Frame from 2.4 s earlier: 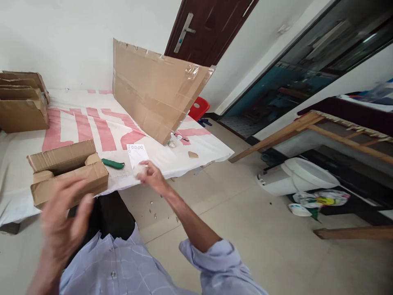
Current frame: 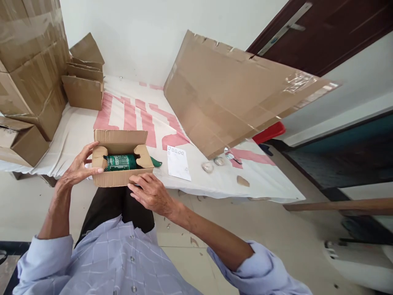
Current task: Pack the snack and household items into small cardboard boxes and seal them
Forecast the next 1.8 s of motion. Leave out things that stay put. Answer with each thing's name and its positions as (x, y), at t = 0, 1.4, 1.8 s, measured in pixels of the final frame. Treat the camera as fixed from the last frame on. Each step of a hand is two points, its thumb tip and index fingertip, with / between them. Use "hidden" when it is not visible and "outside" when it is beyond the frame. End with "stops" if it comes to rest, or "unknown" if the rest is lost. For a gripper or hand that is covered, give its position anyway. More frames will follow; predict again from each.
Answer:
left hand: (104, 170)/(100, 143) (106, 181)/(98, 147) (109, 186)/(98, 145)
right hand: (131, 192)/(126, 189) (131, 166)/(128, 160) (128, 168)/(121, 162)

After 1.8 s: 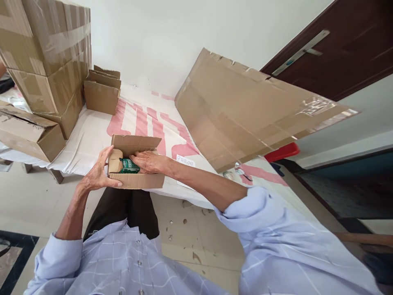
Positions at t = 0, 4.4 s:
small open cardboard box: (135, 163) (130, 151)
right hand: (140, 171)/(133, 164) (145, 135)/(147, 139)

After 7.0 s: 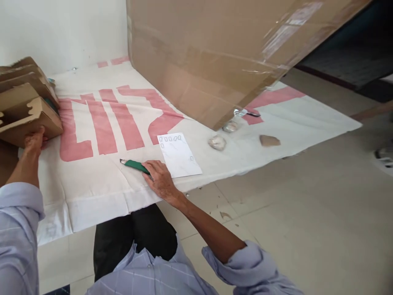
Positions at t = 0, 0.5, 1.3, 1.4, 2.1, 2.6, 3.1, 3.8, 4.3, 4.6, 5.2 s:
small open cardboard box: (26, 119) (31, 126) stops
small cardboard box with white sticker: outside outside outside outside outside (50, 224) (71, 223) (75, 228) (93, 218) (94, 215) (86, 240)
green utility knife: (136, 166) (136, 165) (134, 163) (134, 166) (131, 163) (131, 164) (124, 180) hidden hidden hidden hidden
left hand: (44, 125)/(46, 129) (64, 134)/(54, 131) (84, 222)/(78, 209) (70, 228)/(61, 215) (30, 245)/(10, 232) (3, 239)/(6, 221) (49, 247)/(34, 214) (61, 246)/(41, 210) (82, 265)/(50, 206) (92, 259)/(57, 212) (116, 252)/(79, 217)
right hand: (144, 172)/(139, 165) (144, 171)/(139, 164) (141, 172)/(138, 165) (139, 172)/(136, 166) (137, 172)/(135, 165) (136, 172)/(134, 166) (108, 192)/(105, 180) (109, 202)/(105, 184) (131, 186)/(128, 168) (135, 181)/(132, 165) (86, 245)/(73, 248)

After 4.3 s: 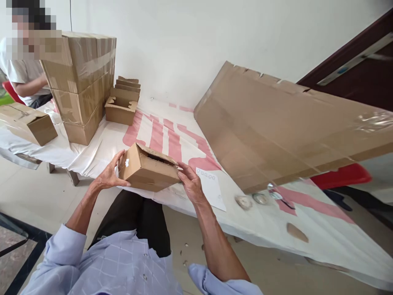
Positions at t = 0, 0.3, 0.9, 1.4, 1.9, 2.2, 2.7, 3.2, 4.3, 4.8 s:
small cardboard box with white sticker: (149, 169) (152, 167) (161, 166) (164, 169) (165, 170) (166, 170) (175, 167) (170, 160) hidden hidden
left hand: (132, 186)/(125, 149) (140, 187)/(133, 152) (157, 192)/(154, 158) (166, 194)/(165, 159) (167, 194)/(167, 158) (167, 193)/(169, 158) (165, 193)/(165, 159) (154, 176)/(151, 147) unknown
right hand: (177, 171)/(175, 163) (180, 170)/(179, 163) (178, 159)/(167, 158) (169, 162)/(164, 165) (170, 162)/(164, 167) (170, 162)/(164, 168) (216, 153)/(213, 158) (243, 181)/(243, 183) (211, 169)/(208, 170) (210, 170)/(207, 168)

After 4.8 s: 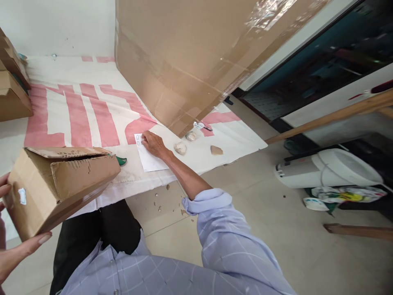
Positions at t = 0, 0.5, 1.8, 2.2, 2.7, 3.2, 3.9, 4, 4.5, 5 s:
small cardboard box with white sticker: hidden (59, 187) (66, 206) (70, 205) (74, 204) (76, 204) stops
right hand: (144, 142)/(141, 141) (143, 142)/(141, 144) (60, 207)/(58, 213) (62, 210)/(67, 212) (66, 204)/(73, 210) (66, 205)/(73, 211) (70, 205)/(77, 213) (70, 205)/(77, 216) (76, 202)/(79, 215) (76, 201)/(80, 214)

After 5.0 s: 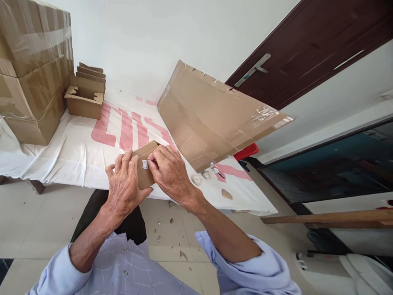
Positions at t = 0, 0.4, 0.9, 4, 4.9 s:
small cardboard box with white sticker: (145, 165) (144, 165) (145, 164) (123, 155) (110, 169)
left hand: (145, 186)/(140, 157) (145, 186)/(140, 158) (144, 185)/(140, 157) (116, 170)/(104, 138) (94, 180)/(87, 158)
right hand: (152, 158)/(150, 166) (150, 160)/(151, 166) (151, 159)/(152, 167) (173, 160)/(170, 161) (136, 168)/(136, 166)

